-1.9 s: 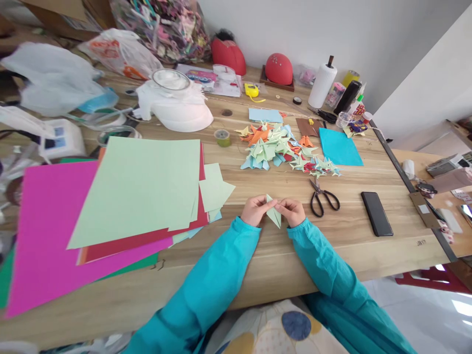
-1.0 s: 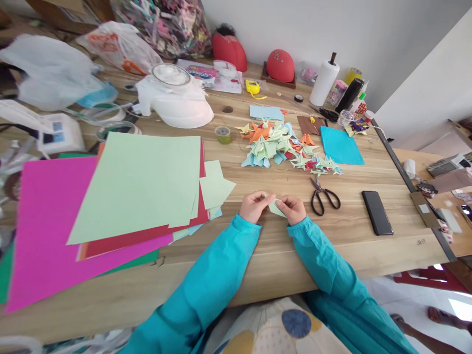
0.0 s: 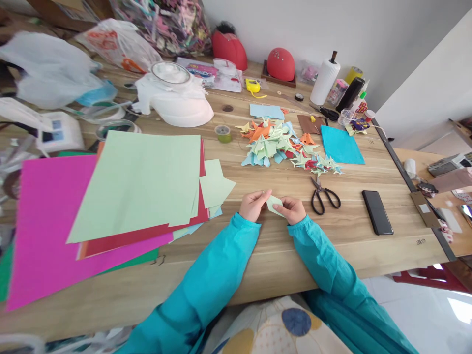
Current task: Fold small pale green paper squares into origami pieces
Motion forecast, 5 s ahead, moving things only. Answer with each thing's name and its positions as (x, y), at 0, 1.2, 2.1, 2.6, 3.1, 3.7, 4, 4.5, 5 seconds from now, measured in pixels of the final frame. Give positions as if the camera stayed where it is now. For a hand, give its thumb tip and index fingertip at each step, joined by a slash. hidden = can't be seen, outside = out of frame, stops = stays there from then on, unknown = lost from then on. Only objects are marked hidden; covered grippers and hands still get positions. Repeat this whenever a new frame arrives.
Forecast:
left hand: (271, 192)/(271, 201) (274, 197)/(274, 201) (279, 200)/(275, 195) (277, 200)/(275, 193) (271, 194)/(269, 185) (280, 204)/(277, 196) (282, 205)/(280, 198) (280, 202)/(277, 198) (274, 198)/(271, 196)
right hand: (271, 209)/(275, 208) (282, 198)/(284, 200) (287, 193)/(283, 200) (290, 197)/(285, 197) (285, 201)/(280, 199) (280, 202)/(280, 201) (282, 200)/(284, 201) (278, 206)/(280, 203) (278, 207)/(277, 204)

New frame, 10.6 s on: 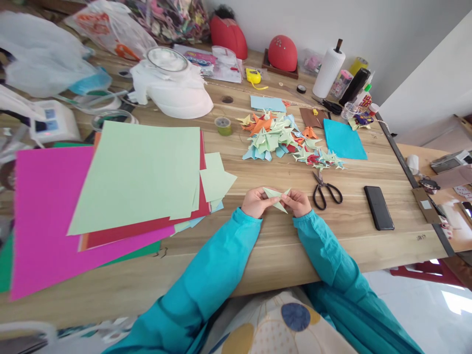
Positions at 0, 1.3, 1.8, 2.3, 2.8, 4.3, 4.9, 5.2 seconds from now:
pale green origami piece: (277, 198) (276, 197) (275, 195) (276, 198) (279, 194) (290, 196) (287, 197) (285, 198)
left hand: (281, 199)/(277, 193) (282, 199)/(281, 194) (284, 199)/(279, 192) (285, 200)/(280, 194) (280, 192)/(279, 184) (284, 201)/(288, 198) (283, 195)/(279, 197) (283, 194)/(276, 197)
right hand: (282, 195)/(283, 203) (283, 195)/(283, 203) (280, 195)/(282, 201) (281, 194)/(286, 204) (281, 194)/(284, 197) (286, 192)/(285, 193) (284, 196)/(281, 197) (283, 196)/(283, 199)

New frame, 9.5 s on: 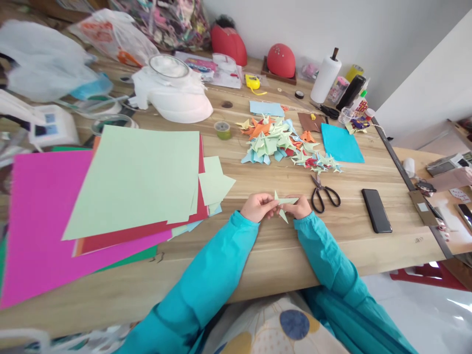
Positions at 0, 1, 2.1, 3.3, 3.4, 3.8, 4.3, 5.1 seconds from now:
pale green origami piece: (282, 204) (283, 203) (282, 203) (282, 206) (283, 206) (283, 207) (280, 198) (279, 190)
left hand: (283, 202)/(276, 208) (280, 203)/(278, 206) (280, 202)/(275, 206) (283, 202)/(274, 210) (283, 201)/(275, 209) (280, 196)/(273, 211) (271, 188)/(271, 203) (279, 196)/(278, 190)
right hand: (278, 207)/(279, 206) (280, 206)/(280, 206) (279, 206)/(279, 206) (274, 211)/(277, 212) (275, 210)/(278, 212) (275, 211)/(276, 215) (285, 195)/(281, 200) (282, 197)/(283, 198)

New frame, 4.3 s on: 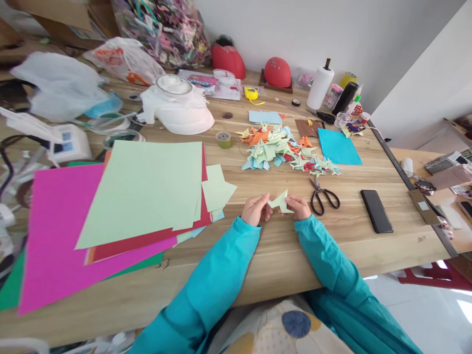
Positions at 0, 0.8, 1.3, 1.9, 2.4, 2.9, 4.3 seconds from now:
left hand: (270, 193)/(271, 208) (279, 200)/(277, 194) (279, 205)/(280, 200) (283, 208)/(283, 198) (280, 201)/(279, 202) (279, 199)/(276, 205) (283, 206)/(275, 212)
right hand: (285, 199)/(281, 204) (282, 201)/(283, 202) (283, 203)/(285, 201) (287, 196)/(287, 200) (282, 199)/(282, 204) (273, 212)/(279, 199) (278, 204)/(281, 205)

